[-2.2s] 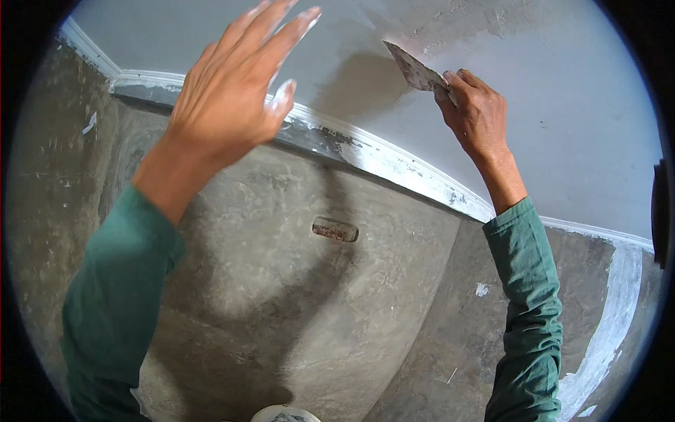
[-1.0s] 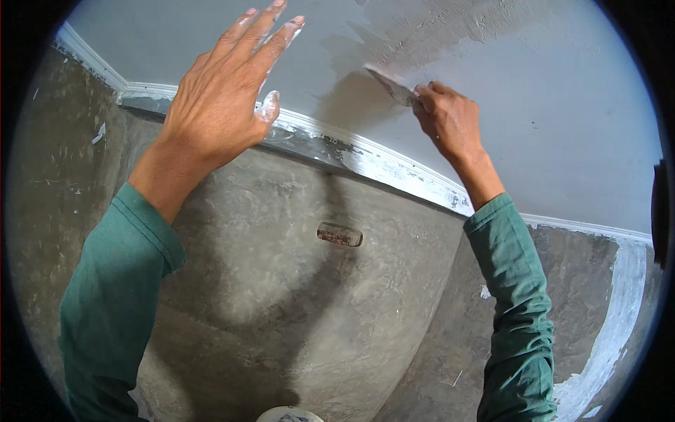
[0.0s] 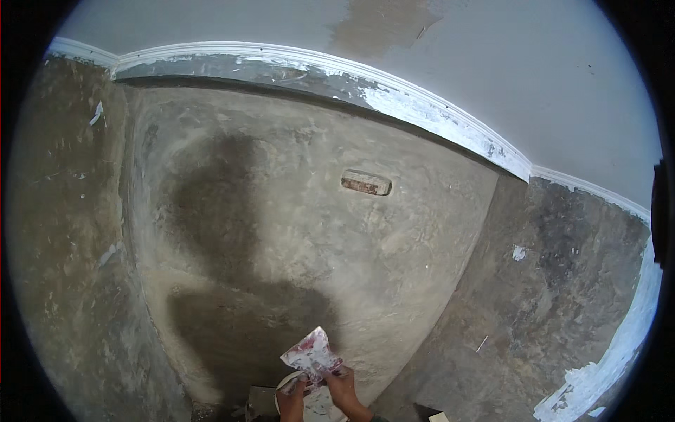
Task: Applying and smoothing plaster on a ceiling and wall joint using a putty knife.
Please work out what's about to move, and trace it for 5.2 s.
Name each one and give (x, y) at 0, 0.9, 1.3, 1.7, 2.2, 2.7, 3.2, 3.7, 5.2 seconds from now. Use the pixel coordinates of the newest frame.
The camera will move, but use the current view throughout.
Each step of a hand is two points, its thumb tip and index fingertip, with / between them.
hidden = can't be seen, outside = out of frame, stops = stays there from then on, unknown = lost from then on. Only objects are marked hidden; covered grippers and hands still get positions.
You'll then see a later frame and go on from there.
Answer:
plaster-smeared red putty scraper: (311, 356) (434, 36) (399, 286) (309, 405) (322, 410) (345, 408) (320, 405) (319, 405) (361, 142)
left hand: (304, 386)/(307, 375) (274, 394)/(273, 385) (300, 405)/(298, 392) (302, 415)/(307, 416) (319, 420)/outside outside outside outside unknown
right hand: (322, 370)/(321, 365) (454, 65)/(458, 61) (407, 314)/(414, 309) (320, 415)/(318, 410) outside/(334, 412) outside/(351, 405) (324, 419)/(324, 405) (322, 419)/(324, 406) (375, 181)/(351, 145)

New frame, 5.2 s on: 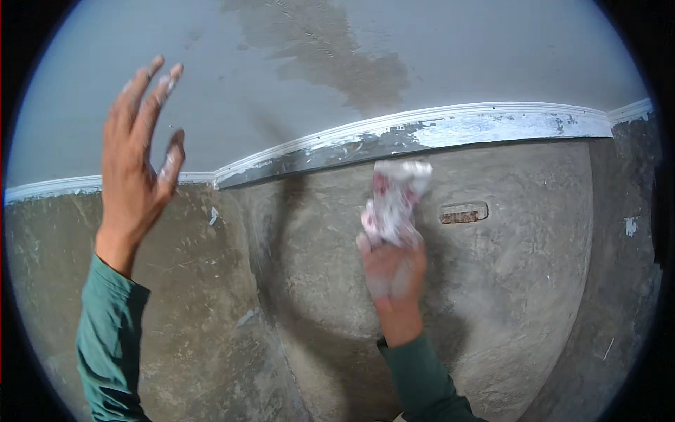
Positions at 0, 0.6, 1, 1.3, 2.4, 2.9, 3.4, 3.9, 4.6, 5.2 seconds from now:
plaster-smeared red putty scraper: (397, 196) (354, 74) (354, 66) (357, 103) (314, 96) (344, 66) (358, 87) (324, 69) (313, 69) (331, 84)
left hand: (163, 133)/(174, 72) (126, 76)/(151, 30) (126, 77)/(152, 31) (126, 79)/(154, 31) (129, 83)/(156, 30) (122, 88)/(152, 37) (115, 76)/(129, 19) (110, 81)/(131, 29) (105, 91)/(121, 28) (105, 93)/(121, 29)
right hand: (412, 227)/(396, 200) (320, 85)/(370, 79) (316, 72)/(367, 73) (330, 112)/(373, 104) (289, 121)/(325, 98) (314, 74)/(362, 71) (339, 88)/(369, 91) (297, 77)/(341, 74) (280, 70)/(329, 74) (311, 80)/(343, 91)

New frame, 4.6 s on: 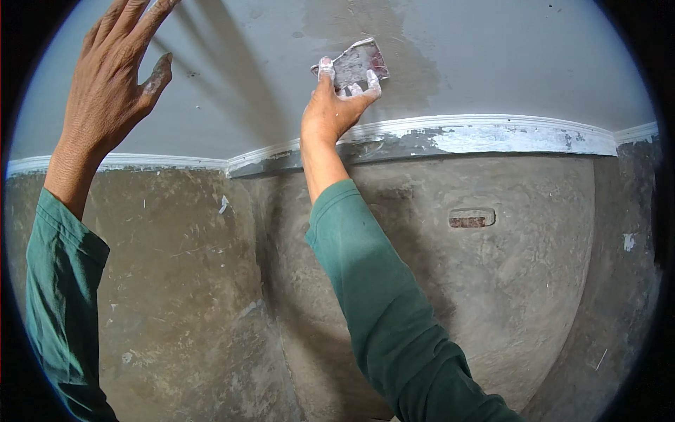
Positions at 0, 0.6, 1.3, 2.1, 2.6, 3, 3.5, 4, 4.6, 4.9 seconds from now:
plaster-smeared red putty scraper: (354, 66) (370, 84) (359, 76) (332, 80) (311, 79) (363, 91) (279, 49) (427, 75) (421, 8) (429, 1)
left hand: (143, 57)/outside (143, 59)/outside (153, 68)/outside (147, 70)/outside (151, 66)/outside (157, 63)/outside (152, 58)/outside (177, 113)/(174, 30) (311, 362)/(294, 342) (326, 393)/(306, 374)
right hand: (324, 63)/(368, 73) (353, 77)/(378, 91) (329, 84)/(374, 84) (305, 84)/(345, 88) (289, 88)/(315, 81) (383, 85)/(367, 89) (297, 29)/(280, 48) (450, 112)/(435, 71) (460, 37)/(420, 8) (464, 30)/(427, 0)

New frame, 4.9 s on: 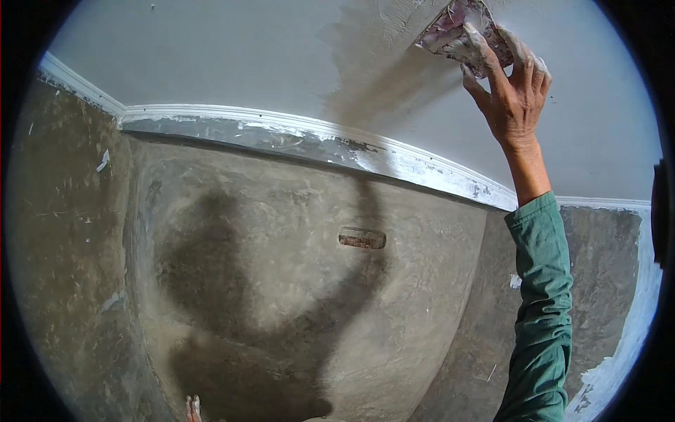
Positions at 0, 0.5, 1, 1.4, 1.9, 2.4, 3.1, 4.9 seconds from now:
plaster-smeared red putty scraper: (462, 37) (487, 61) (497, 30) (470, 32) (428, 74) (455, 67) (437, 66) (411, 91)
left hand: (225, 421)/(194, 398) outside/(209, 410) outside/(213, 404) unknown
right hand: (466, 73)/(468, 37) (495, 93)/(491, 61) (458, 57)/(511, 31) (426, 49)/(483, 27) (392, 97)/(442, 76) (418, 91)/(472, 73) (444, 95)/(441, 63) (385, 112)/(431, 93)

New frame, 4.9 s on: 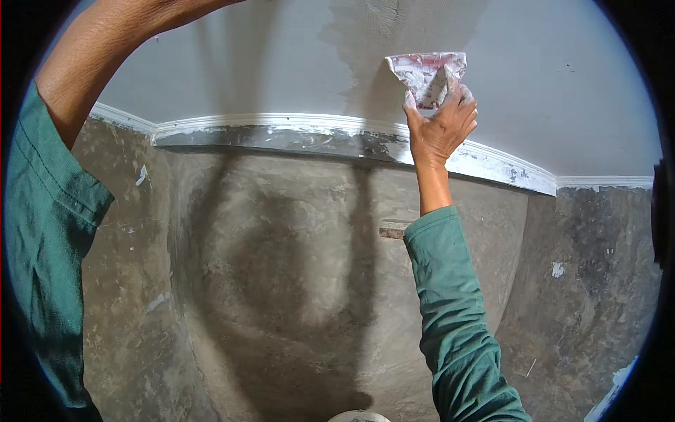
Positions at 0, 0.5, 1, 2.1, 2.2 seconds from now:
plaster-smeared red putty scraper: (427, 78) (408, 143) (357, 31) (330, 55) (342, 43)
right hand: (406, 102)/(447, 78) (387, 154)/(414, 141) (328, 17)/(368, 44) (345, 48)/(328, 60) (365, 41)/(333, 47)

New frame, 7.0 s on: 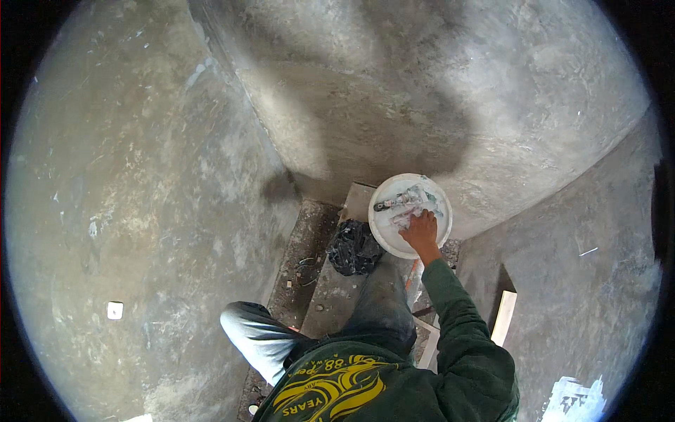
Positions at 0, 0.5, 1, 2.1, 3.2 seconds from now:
plaster-smeared red putty scraper: (407, 215) (427, 209) (420, 123) hidden hidden
right hand: (400, 232)/(414, 220) (435, 208)/(428, 211) (452, 145)/(411, 117) unknown

